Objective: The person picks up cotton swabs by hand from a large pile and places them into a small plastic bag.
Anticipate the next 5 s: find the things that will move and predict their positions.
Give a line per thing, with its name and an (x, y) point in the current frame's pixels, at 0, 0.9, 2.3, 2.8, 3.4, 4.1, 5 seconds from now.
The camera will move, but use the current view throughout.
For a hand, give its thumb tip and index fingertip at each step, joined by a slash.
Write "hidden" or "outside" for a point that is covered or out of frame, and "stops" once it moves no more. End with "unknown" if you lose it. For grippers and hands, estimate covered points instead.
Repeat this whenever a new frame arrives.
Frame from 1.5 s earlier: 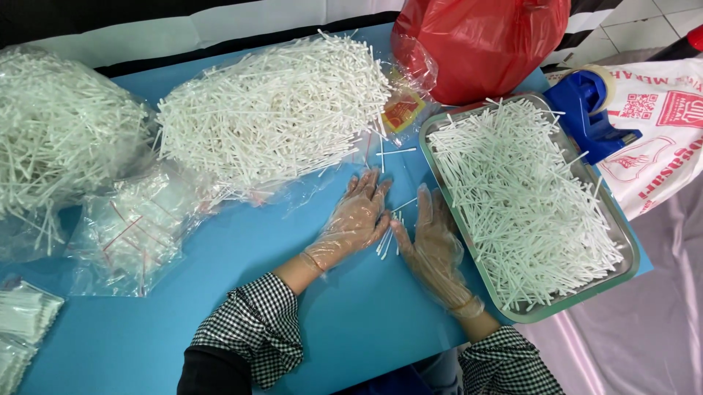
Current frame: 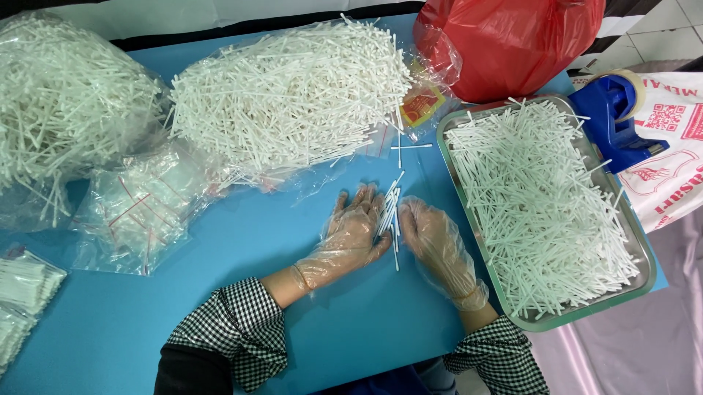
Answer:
small bunch of white cotton swabs: (389, 211) (368, 211) (324, 215) (318, 226) (311, 239) (311, 252) (311, 245)
left hand: (392, 237)/(382, 193) (367, 226)/(359, 207) (328, 222)/(328, 229) (315, 234)/(315, 237) (316, 248)/(313, 256) (328, 259)/(333, 260) (329, 244)/(338, 239)
right hand: (400, 210)/(406, 225) (393, 191)/(370, 173) (386, 197)/(371, 175) (310, 240)/(298, 222) (313, 239)/(309, 212) (314, 238)/(311, 226) (311, 228)/(319, 235)

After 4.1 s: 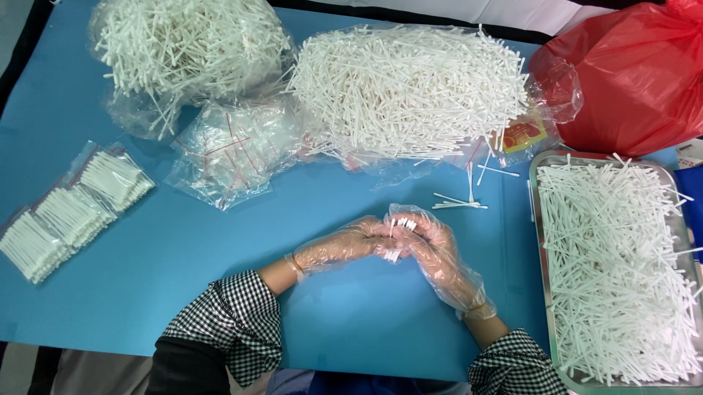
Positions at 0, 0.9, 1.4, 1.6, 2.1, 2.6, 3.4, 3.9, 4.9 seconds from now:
small bunch of white cotton swabs: (398, 238) (394, 232) (396, 233) (398, 233) (397, 239) (393, 257) (353, 234) (357, 222) (357, 222)
left hand: (413, 250)/(416, 253) (402, 237)/(412, 235) (400, 240)/(411, 235) (406, 241)/(415, 239) (408, 249)/(415, 251) (400, 277)/(398, 286) (337, 230)/(334, 215) (340, 238)/(341, 215) (423, 236)/(448, 203)
right hand: (395, 226)/(392, 214) (403, 215)/(404, 225) (435, 201)/(436, 216) (429, 203)/(455, 177) (409, 230)/(402, 207) (395, 244)/(388, 229) (334, 207)/(331, 199) (383, 220)/(367, 198) (478, 216)/(477, 196)

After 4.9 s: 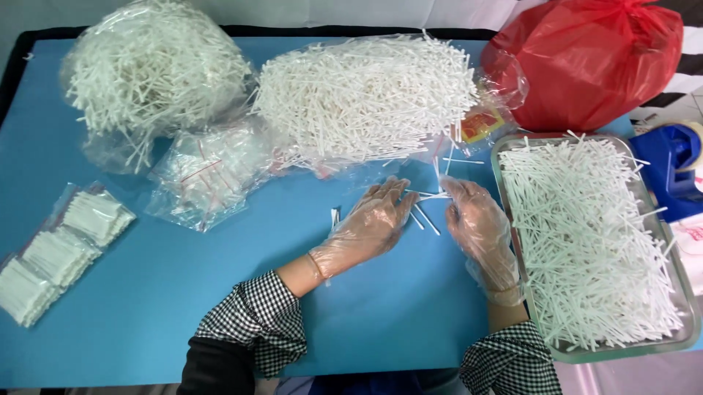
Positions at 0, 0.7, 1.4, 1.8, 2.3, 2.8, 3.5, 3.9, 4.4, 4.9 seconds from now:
small bunch of white cotton swabs: (426, 204) (422, 203) (410, 238) (405, 220) (390, 225) (393, 229) (398, 235) stops
left hand: (398, 229)/(416, 194) (416, 202)/(414, 207) (403, 222)/(402, 226) (402, 228)/(392, 226) (384, 237)/(394, 239) (394, 229)/(392, 238) (391, 240)/(401, 246) (397, 239)/(397, 244) (406, 244)/(408, 240) (402, 240)/(398, 247)
right hand: (447, 202)/(443, 184) (423, 210)/(430, 206) (413, 222)/(417, 215) (412, 217)/(402, 205) (386, 229)/(383, 212) (396, 228)/(385, 213) (399, 224)/(400, 208) (397, 227)/(397, 203) (397, 226)/(401, 200) (428, 199)/(424, 202)

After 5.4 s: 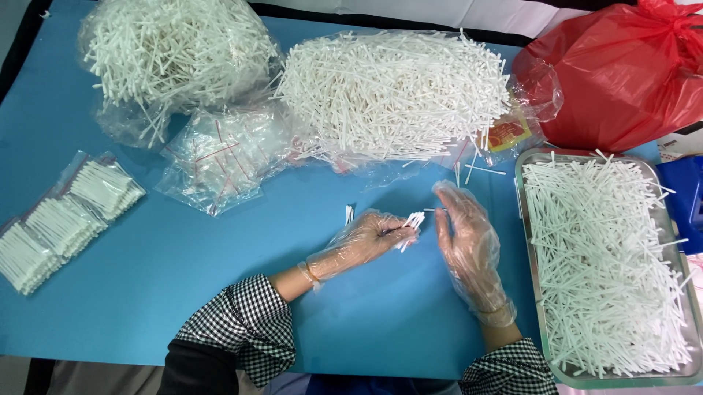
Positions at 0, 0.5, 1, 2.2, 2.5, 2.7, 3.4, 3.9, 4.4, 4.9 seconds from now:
small bunch of white cotton swabs: (410, 230) (399, 221) (400, 221) (408, 248) (408, 259) (388, 247) hidden hidden hidden hidden
left hand: (418, 234)/(411, 246) (415, 215)/(411, 230) (405, 218)/(409, 221) (416, 251)/(414, 255) (409, 266)/(408, 271) (397, 263)/(398, 242) (349, 274)/(339, 208) (347, 250)/(342, 204) (377, 248)/(384, 215) (432, 202)/(431, 207)
right hand: (439, 208)/(434, 190) (442, 218)/(453, 218) (412, 236)/(415, 217) (410, 238)/(406, 227) (415, 245)/(409, 230) (393, 234)/(390, 221) (385, 217)/(377, 193) (366, 236)/(356, 195) (455, 208)/(442, 183) (458, 182)/(479, 159)

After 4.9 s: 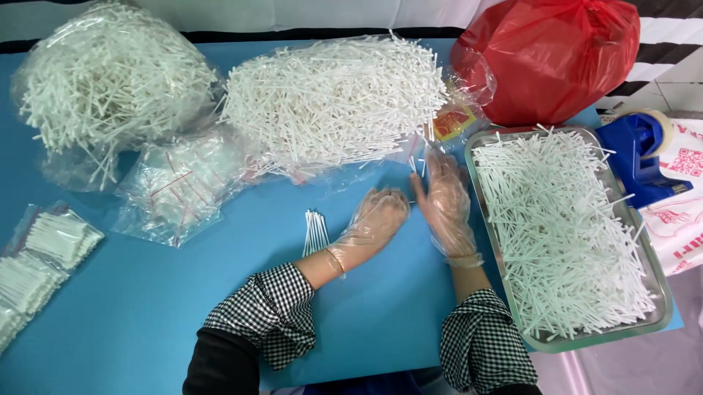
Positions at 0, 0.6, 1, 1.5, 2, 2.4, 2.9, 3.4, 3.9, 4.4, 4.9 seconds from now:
single white cotton swab: (409, 202) (401, 198) (387, 194) hidden hidden hidden hidden hidden hidden hidden hidden
few white cotton swabs: (423, 165) (417, 186) (413, 193) (386, 204) (386, 217) (383, 223) (392, 225) (391, 227) (357, 235) hidden hidden
left hand: (394, 198)/(394, 203) (394, 223)/(386, 223) (397, 205)/(401, 206) (383, 221)/(382, 232) (388, 222)/(393, 226) (378, 228)/(381, 233) (396, 233)/(395, 240) (401, 232)/(404, 237) (352, 245)/(341, 227) (305, 260)/(292, 216) (310, 272)/(294, 221)
right hand: (412, 175)/(427, 150) (420, 198)/(425, 199) (406, 189)/(398, 191) (373, 205)/(366, 198) (378, 217)/(379, 196) (374, 219)/(368, 212) (388, 219)/(381, 193) (388, 223)/(377, 202) (349, 214)/(343, 208) (351, 225)/(344, 193) (315, 234)/(305, 195)

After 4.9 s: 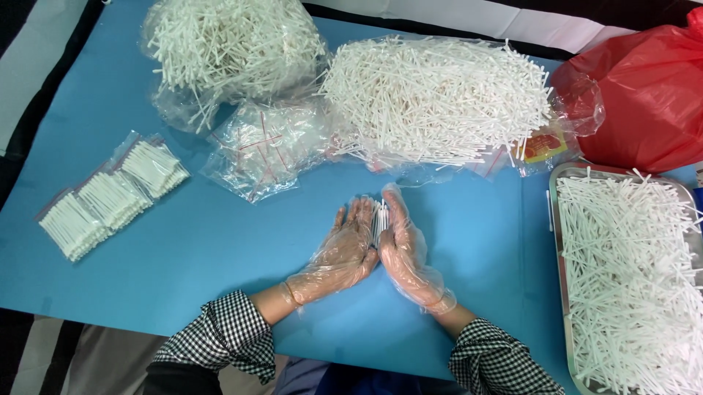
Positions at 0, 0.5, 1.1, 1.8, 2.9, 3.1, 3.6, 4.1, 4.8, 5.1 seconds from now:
handful of white cotton swabs: hidden hidden hidden (622, 281) (633, 255) (648, 269) (619, 255) (526, 234) (510, 230) (502, 232)
left hand: (373, 256)/(368, 203) (384, 253)/(382, 195) (598, 296)/(602, 243) (640, 312)/(618, 265) (625, 264)/(632, 250) (627, 267)/(632, 254) (643, 252)/(638, 252) (548, 235)/(540, 234) (525, 235)/(523, 186) (488, 237)/(512, 190)
right hand: (390, 221)/(389, 181) (412, 236)/(403, 194) (606, 285)/(627, 251) (614, 292)/(635, 260) (655, 298)/outside (659, 276)/outside (574, 255)/(631, 222) (517, 248)/(543, 206) (505, 234)/(534, 188) (498, 239)/(521, 202)

